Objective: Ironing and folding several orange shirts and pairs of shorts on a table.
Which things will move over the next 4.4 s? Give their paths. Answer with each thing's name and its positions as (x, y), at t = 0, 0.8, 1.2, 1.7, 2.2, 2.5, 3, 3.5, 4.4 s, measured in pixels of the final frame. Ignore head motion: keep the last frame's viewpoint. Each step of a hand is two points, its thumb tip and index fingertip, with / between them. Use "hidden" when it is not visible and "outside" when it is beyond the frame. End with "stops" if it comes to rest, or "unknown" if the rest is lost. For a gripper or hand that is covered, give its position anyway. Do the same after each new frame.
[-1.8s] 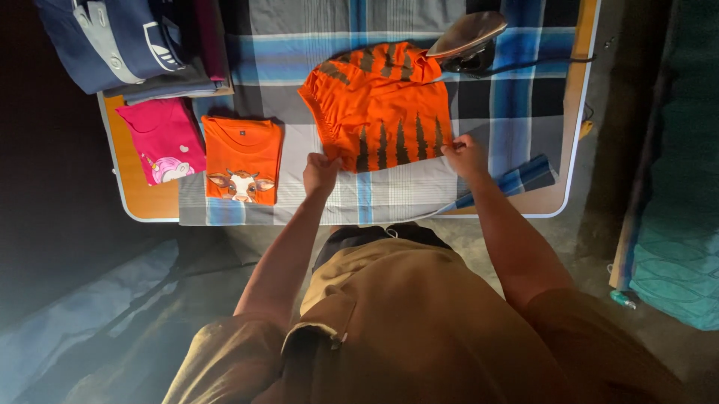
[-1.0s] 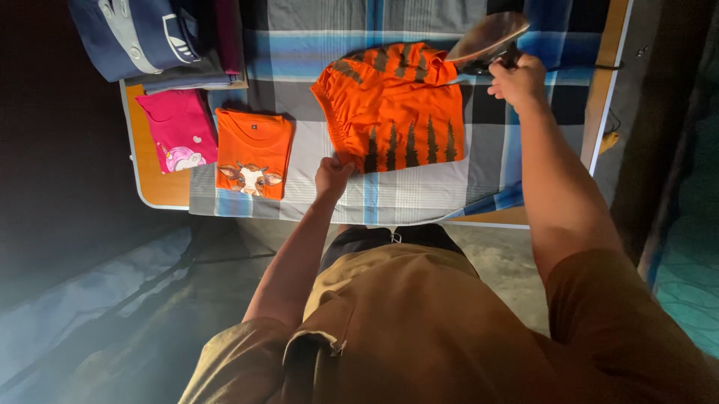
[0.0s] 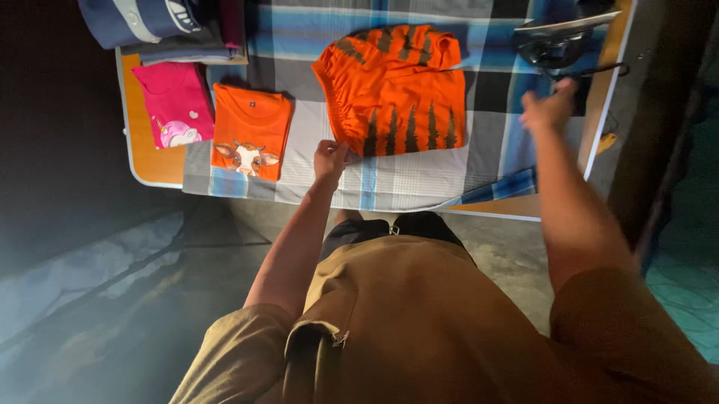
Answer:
orange tiger-striped shorts: (391, 90) (399, 79) outside (397, 45) (394, 71) (393, 67) (397, 68) (399, 62) (392, 61)
left hand: (347, 143)/(341, 146) (336, 108)/(338, 114) outside (334, 102)/(335, 107) (337, 132)/(333, 135) (336, 128)/(330, 133) (342, 77)/(328, 83) (336, 60)/(322, 59) (458, 62)/(458, 56)
right hand: (529, 95)/(556, 82) (483, 109)/(481, 109) outside (478, 106)/(483, 106) (460, 134)/(468, 136) (464, 130)/(466, 132) (458, 132)/(461, 135) (470, 128)/(470, 133) (463, 133)/(470, 132)

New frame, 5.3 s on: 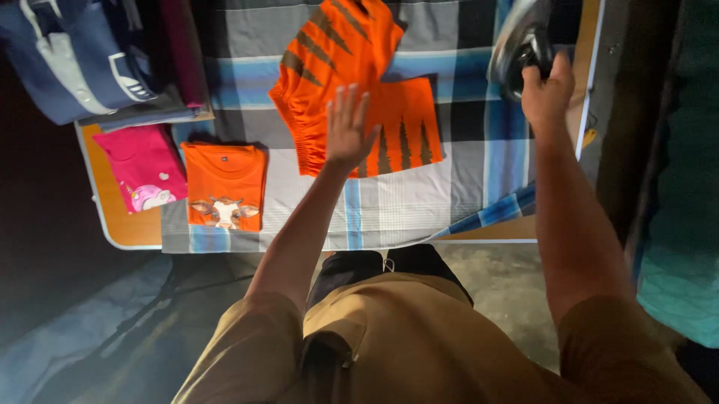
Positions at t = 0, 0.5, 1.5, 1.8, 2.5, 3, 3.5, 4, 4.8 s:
orange tiger-striped shorts: (348, 90) (345, 99) (336, 100) (337, 98) (352, 90) (354, 90) (362, 92) (364, 90) (367, 88)
clothes iron: (521, 50) (381, 147) (405, 133) (415, 125) (436, 131) (380, 145) (370, 148) (359, 141) (361, 160)
left hand: (382, 132)/(369, 94) (308, 140)/(291, 141) (334, 147)/(321, 126) (360, 181)/(337, 131) (358, 176)/(336, 135) (319, 160)/(297, 161) (316, 156)/(309, 161) (320, 163)/(309, 164) (313, 124)/(304, 124)
right hand: (531, 66)/(540, 56) (375, 153)/(394, 145) (402, 128)/(422, 135) (412, 118)/(430, 128) (429, 128)/(447, 127) (372, 152)/(382, 142) (364, 158)/(378, 145) (352, 144)/(369, 139) (364, 175)/(374, 162)

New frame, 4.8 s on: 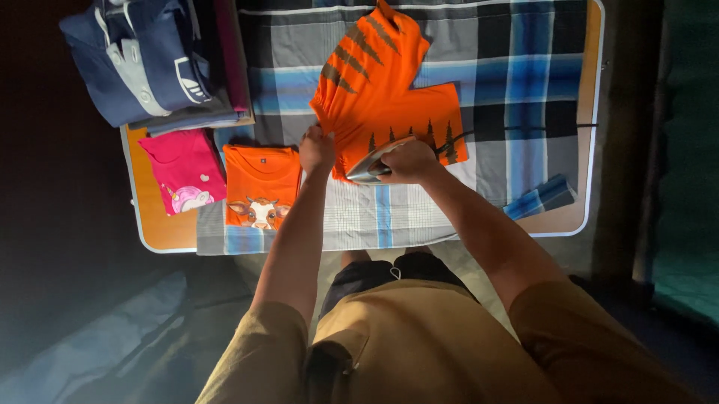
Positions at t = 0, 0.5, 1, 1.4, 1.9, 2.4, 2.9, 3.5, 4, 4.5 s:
orange tiger-striped shorts: (384, 99) (381, 95) (371, 95) (360, 104) (366, 105) (362, 109) (363, 104) (365, 100) (371, 98) (371, 104)
clothes iron: (380, 165) (376, 168) (371, 172) (371, 157) (376, 142) (379, 150) (424, 132) (401, 148) (363, 157) (364, 167)
left hand: (332, 132)/(323, 132) (330, 157)/(326, 158) (323, 148)/(315, 151) (319, 138)/(310, 137) (317, 135)/(305, 143) (331, 167)/(312, 148) (331, 177)/(320, 164) (325, 169)/(317, 166) (323, 133)/(316, 126) (318, 138)/(310, 137)
right hand: (383, 179)/(392, 167) (375, 182)/(387, 171) (370, 187)/(384, 176) (364, 167)/(385, 162) (365, 143)/(387, 145) (376, 150)/(395, 148) (422, 122)/(437, 133) (397, 150)/(410, 146) (357, 164)/(380, 167) (359, 175)/(377, 174)

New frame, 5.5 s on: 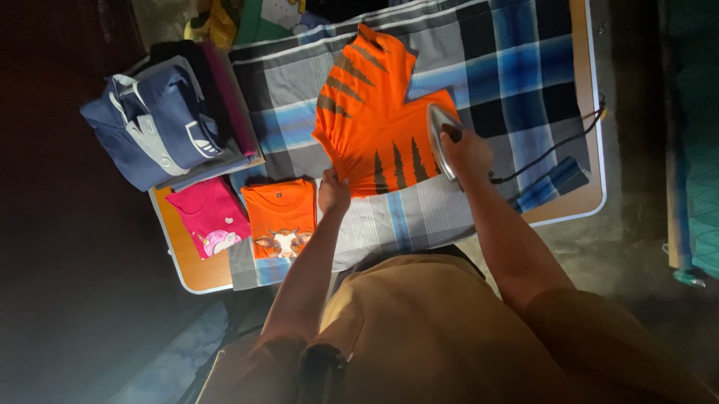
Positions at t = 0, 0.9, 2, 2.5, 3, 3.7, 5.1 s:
orange tiger-striped shorts: (380, 116) (377, 110) (378, 111) (376, 100) (390, 104) (391, 109) (404, 122)
clothes iron: (445, 141) (410, 145) (449, 123) (461, 129) (525, 75) (550, 121) (554, 119)
left hand: (346, 179)/(335, 172) (349, 182)/(336, 181) (329, 159)/(319, 163) (391, 179)/(369, 132) (391, 189)/(366, 144) (366, 171)/(338, 167) (364, 182)/(364, 189)
right hand: (441, 136)/(459, 141) (408, 142)/(427, 140) (443, 117)/(462, 123) (454, 124)/(473, 122) (560, 59)/(543, 81) (586, 128)/(573, 121) (491, 167)/(489, 170)

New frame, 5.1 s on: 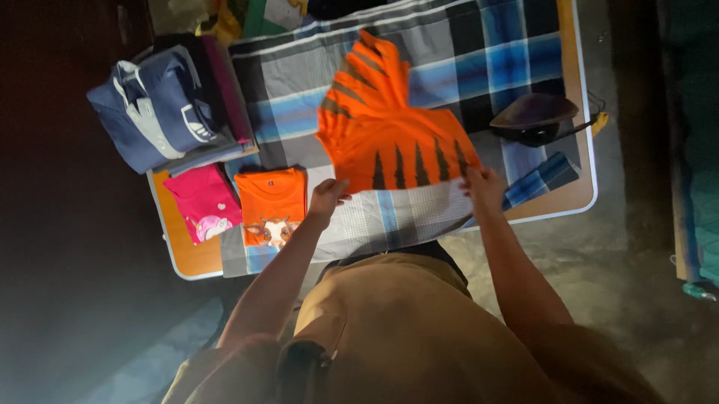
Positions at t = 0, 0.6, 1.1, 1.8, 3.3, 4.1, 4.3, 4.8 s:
orange tiger-striped shorts: (384, 121) (388, 165) (391, 159) (388, 156) (388, 159) (405, 167) (410, 172) (413, 176)
clothes iron: (534, 118) (534, 118) (534, 118) (534, 118) (534, 118) (538, 122) (516, 115) (401, 152)
left hand: (345, 180)/(345, 187) (338, 179)/(317, 178) (330, 162)/(324, 165) (327, 162)/(323, 163) (363, 173)/(357, 150) (348, 160)/(334, 146) (351, 161)/(343, 158) (352, 158)/(341, 159)
right hand: (471, 168)/(469, 170) (431, 148)/(431, 149) (430, 118)/(436, 120) (398, 83)/(382, 74) (409, 164)/(423, 139) (549, 137)/(570, 120) (538, 119)/(544, 111) (400, 156)/(410, 142)

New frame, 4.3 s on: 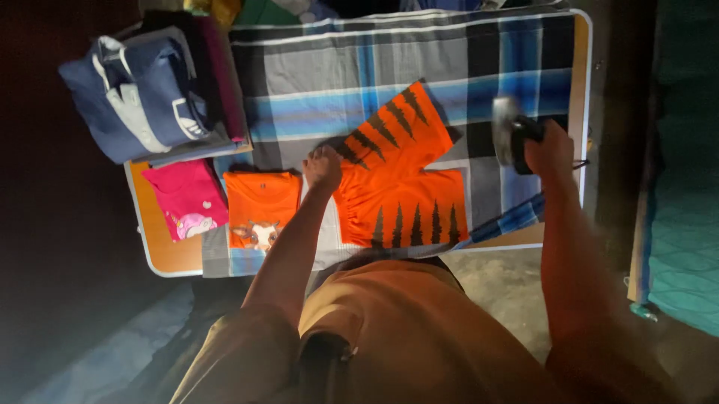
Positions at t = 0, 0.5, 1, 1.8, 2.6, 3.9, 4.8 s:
clothes iron: (515, 135) (398, 157) (388, 159) (383, 164) (375, 156) (392, 143) (412, 128)
left hand: (340, 155)/(331, 151) (342, 153)/(330, 153) (334, 150)/(327, 151) (331, 149)/(326, 148) (331, 162)/(317, 154) (337, 165)/(328, 157) (323, 154)/(322, 156)
right hand: (532, 140)/(538, 133) (395, 160)/(406, 146) (385, 164)/(398, 152) (380, 180)/(390, 165) (367, 171)/(380, 158) (385, 151)/(402, 144) (407, 120)/(426, 122)

